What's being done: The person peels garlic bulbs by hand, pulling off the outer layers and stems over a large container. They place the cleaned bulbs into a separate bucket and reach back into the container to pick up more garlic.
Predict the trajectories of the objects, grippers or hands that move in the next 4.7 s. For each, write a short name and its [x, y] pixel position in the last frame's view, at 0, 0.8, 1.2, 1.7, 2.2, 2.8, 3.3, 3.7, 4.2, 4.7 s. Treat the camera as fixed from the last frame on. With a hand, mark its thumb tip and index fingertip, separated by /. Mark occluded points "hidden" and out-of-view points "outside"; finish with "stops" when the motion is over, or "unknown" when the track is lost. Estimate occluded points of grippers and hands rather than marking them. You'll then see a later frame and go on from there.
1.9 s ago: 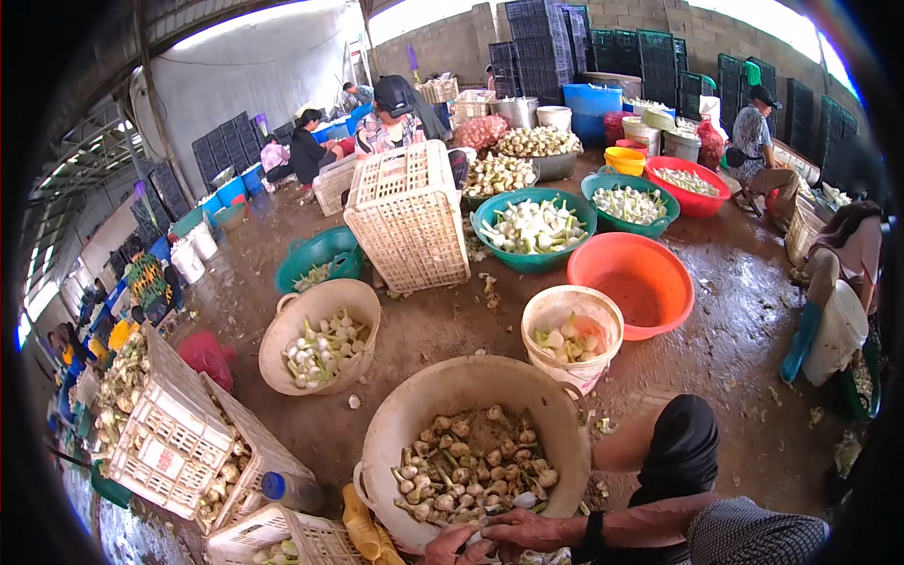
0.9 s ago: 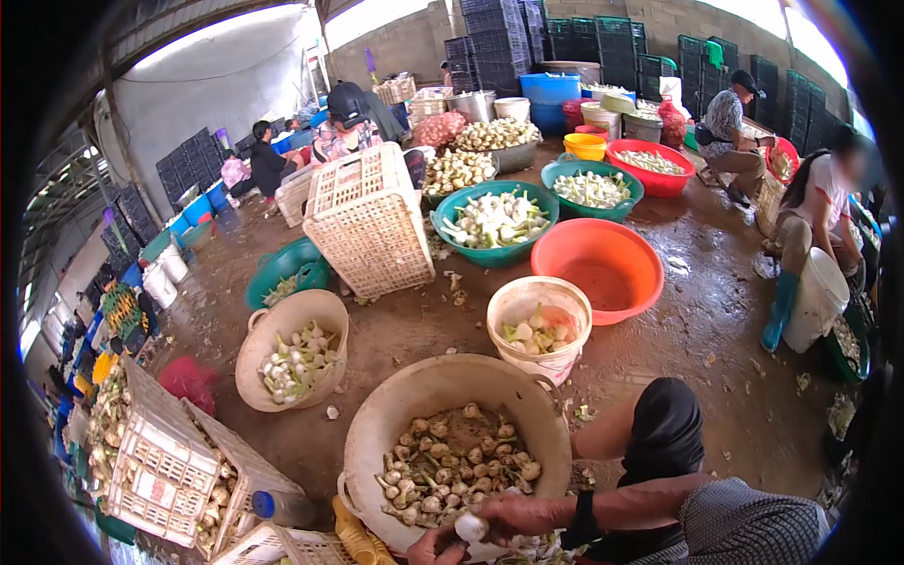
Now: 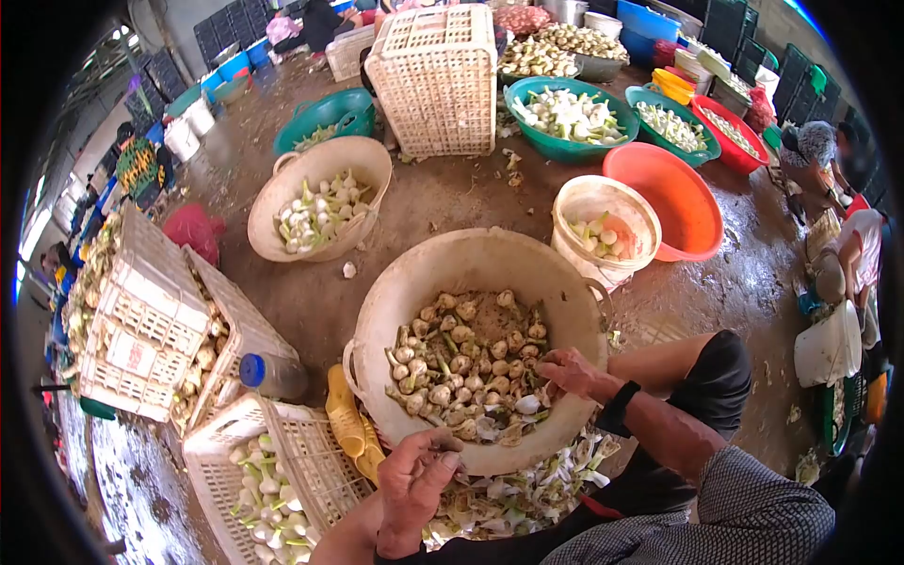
large garlic bulb with green stem: [554, 382] [554, 382] [554, 382] [554, 382] [554, 382] [554, 382] [540, 375] [509, 403] [490, 445] [480, 437]
clump of loose garlic skins: [524, 407] [496, 417] [482, 424] [482, 436] [474, 508] hidden hidden hidden hidden hidden
left hand: [455, 458]/[451, 440] [415, 458]/[412, 436] [423, 460]/[417, 436] [432, 456]/[427, 435] [436, 448]/[435, 433] [444, 450]/[438, 432] [462, 450]/[455, 436] [472, 455]/[460, 431] [485, 475]/[476, 428] [485, 460]/[469, 424]
right hand: [535, 367]/[537, 371] [522, 427]/[523, 413] [491, 425]/[492, 411] [491, 443]/[495, 434] [497, 511]/[500, 501] [495, 431]/[494, 426] [535, 379]/[534, 375] [526, 377]/[517, 374] [508, 431]/[493, 427] [508, 441]/[505, 442]

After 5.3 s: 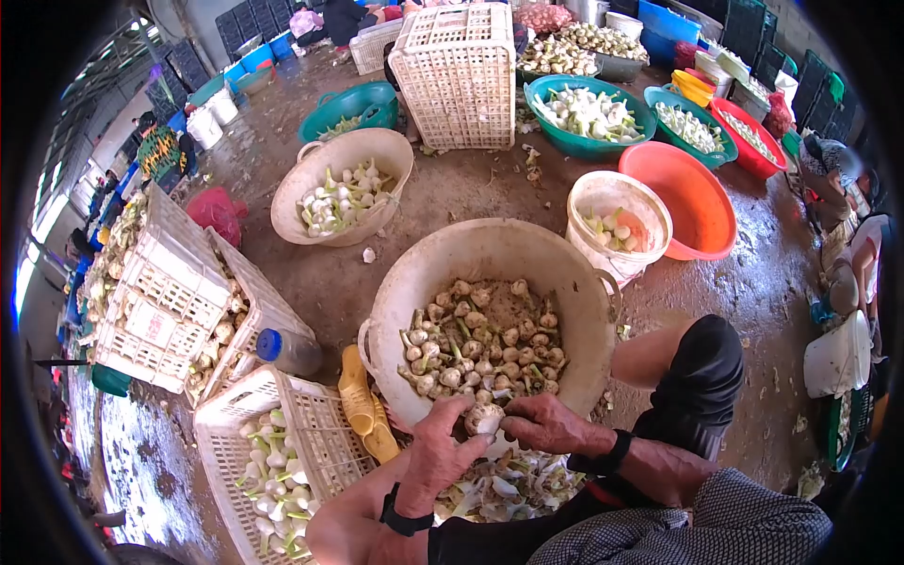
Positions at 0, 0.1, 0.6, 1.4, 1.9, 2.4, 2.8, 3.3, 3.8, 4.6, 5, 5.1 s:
left hand: [488, 437]/[472, 402] [489, 438]/[474, 404] [492, 437]/[476, 406] [477, 437]/[475, 403] [446, 430]/[457, 397] [441, 420]/[458, 395] [433, 415]/[457, 395] [439, 410]/[462, 396] [442, 413]/[470, 397] [481, 428]/[483, 405] [488, 429]/[488, 407] [489, 427]/[486, 406]
right hand: [504, 423]/[503, 426] [505, 424]/[506, 427] [509, 424]/[512, 427] [507, 444]/[509, 445] [499, 449]/[496, 447] [505, 442]/[494, 437] [505, 435]/[496, 439] [506, 442]/[498, 438] [510, 435]/[505, 444] [514, 441]/[508, 443] [509, 444]/[502, 435] [508, 438]/[503, 427]

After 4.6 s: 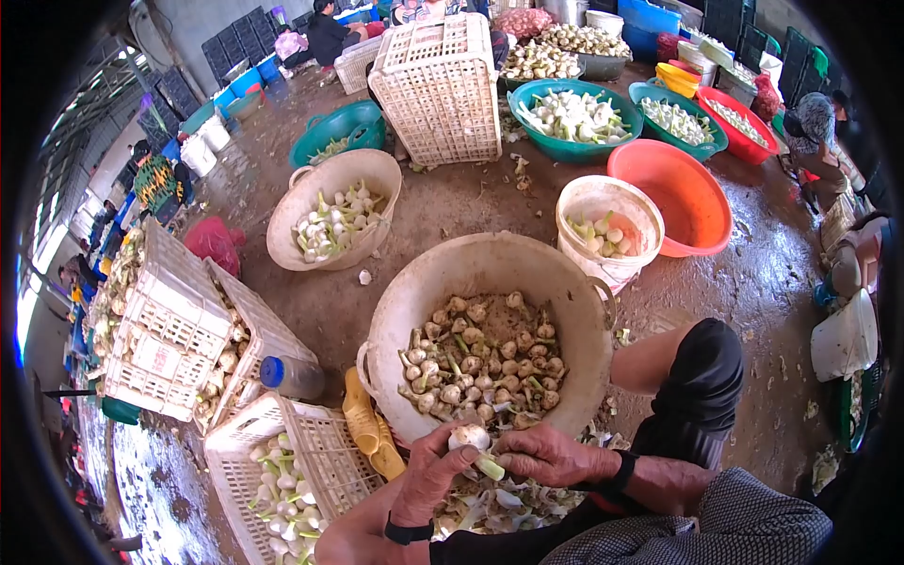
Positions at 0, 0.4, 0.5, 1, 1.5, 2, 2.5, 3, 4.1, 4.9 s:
left hand: [472, 448]/[476, 424] [479, 448]/[480, 425] [480, 446]/[479, 424] [480, 451]/[478, 423] [485, 452]/[482, 425] [489, 454]/[484, 429] [482, 446]/[481, 425] [485, 448]/[480, 427] [490, 454]/[487, 446] [420, 425]/[427, 417]
right hand: [503, 459]/[500, 461] [501, 462]/[494, 452] [501, 456]/[495, 445] [501, 440]/[502, 437] [502, 436]/[507, 437] [501, 442]/[506, 442] [500, 445]/[498, 437] [503, 442]/[502, 433] [503, 448]/[499, 440] [510, 447]/[500, 448]

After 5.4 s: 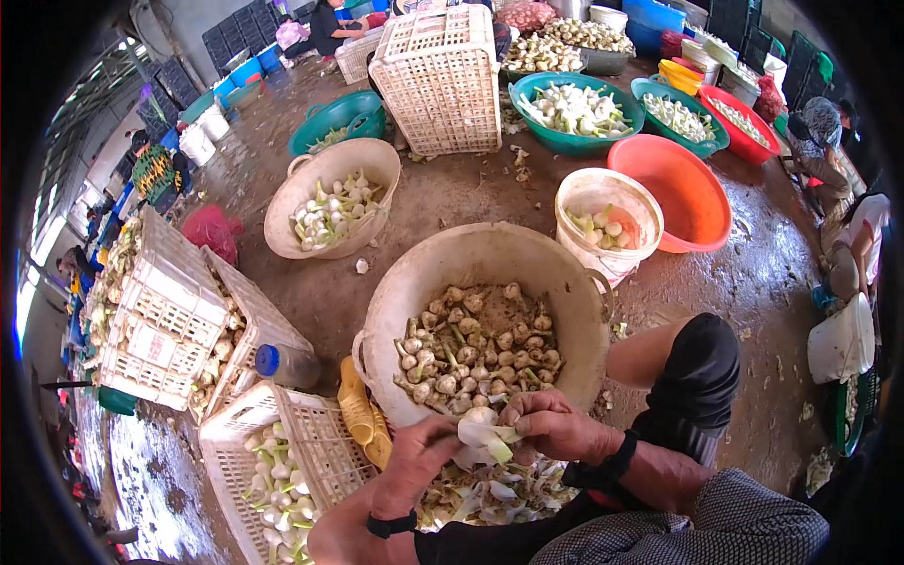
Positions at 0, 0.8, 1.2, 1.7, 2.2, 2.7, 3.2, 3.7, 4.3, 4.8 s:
large garlic bulb with green stem: [480, 427] [471, 439] [462, 435] [288, 426] hidden hidden hidden hidden hidden hidden
garlic bulb with dirty skin: hidden hidden hidden hidden hidden hidden hidden [477, 353] [471, 427] [471, 437]
white outer garlic peel: [479, 448] [496, 443] [501, 409] [491, 477] hidden hidden hidden hidden hidden hidden
left hand: [455, 436]/[457, 428] [482, 464]/[483, 421] [473, 457]/[472, 410] [282, 465]/[285, 398] [216, 493]/[226, 431] [276, 455]/[293, 425] [299, 436]/[323, 414] [345, 436]/[354, 414] [483, 455]/[463, 406] [479, 460]/[461, 413]
right hand: [518, 424]/[505, 426] [501, 449]/[496, 455] [534, 394]/[523, 401] [500, 487]/[505, 479] [492, 486]/[503, 479] [479, 397]/[482, 393] [463, 357]/[460, 353] [472, 359]/[476, 349] [477, 435]/[482, 430] [489, 427]/[485, 420]

